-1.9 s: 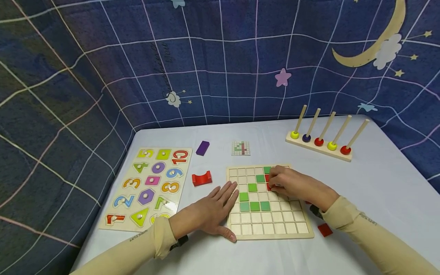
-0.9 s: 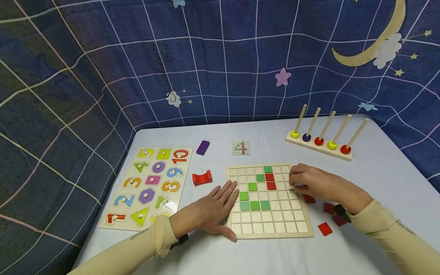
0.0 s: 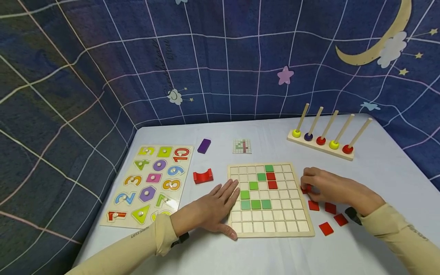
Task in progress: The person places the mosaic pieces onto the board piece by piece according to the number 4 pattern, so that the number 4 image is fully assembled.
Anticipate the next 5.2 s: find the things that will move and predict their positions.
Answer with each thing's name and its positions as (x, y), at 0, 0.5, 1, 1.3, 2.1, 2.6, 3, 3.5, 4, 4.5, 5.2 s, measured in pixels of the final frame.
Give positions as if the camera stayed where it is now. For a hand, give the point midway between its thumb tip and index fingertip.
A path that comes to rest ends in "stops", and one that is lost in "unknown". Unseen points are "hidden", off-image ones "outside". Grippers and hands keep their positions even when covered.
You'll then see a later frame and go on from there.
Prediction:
red square mosaic tile: (307, 189) (286, 189) (273, 194) stops
red square mosaic tile: (313, 205) (313, 205) (313, 205) (313, 205) (313, 205) (315, 205) (313, 205) (311, 203) (295, 200) (276, 203) (275, 204)
right hand: (300, 192) (282, 192) (271, 196) (271, 196) (284, 197) (307, 209) (309, 208) (306, 205) (289, 202) (275, 207) (274, 207)

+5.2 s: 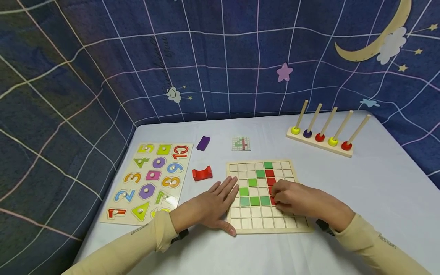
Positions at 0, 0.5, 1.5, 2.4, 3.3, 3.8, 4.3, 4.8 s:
red square mosaic tile: hidden hidden (314, 205) (277, 212) stops
red square mosaic tile: (324, 225) (324, 225) (324, 225) (324, 225) (324, 225) (324, 225) (326, 227) (315, 227)
right hand: (273, 204) (304, 201) (308, 210) (274, 214) (277, 214) (303, 214) (319, 230) (307, 233)

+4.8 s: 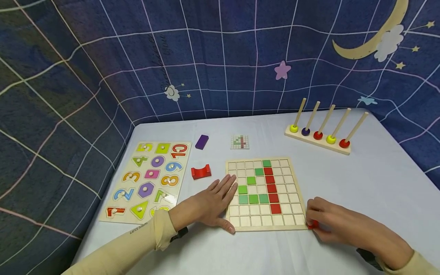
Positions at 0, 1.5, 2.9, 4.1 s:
red square mosaic tile: (313, 224) (277, 220) stops
red square mosaic tile: (343, 219) (343, 219) (344, 220) (285, 197)
right hand: (306, 230) (276, 225) (336, 225) (279, 200)

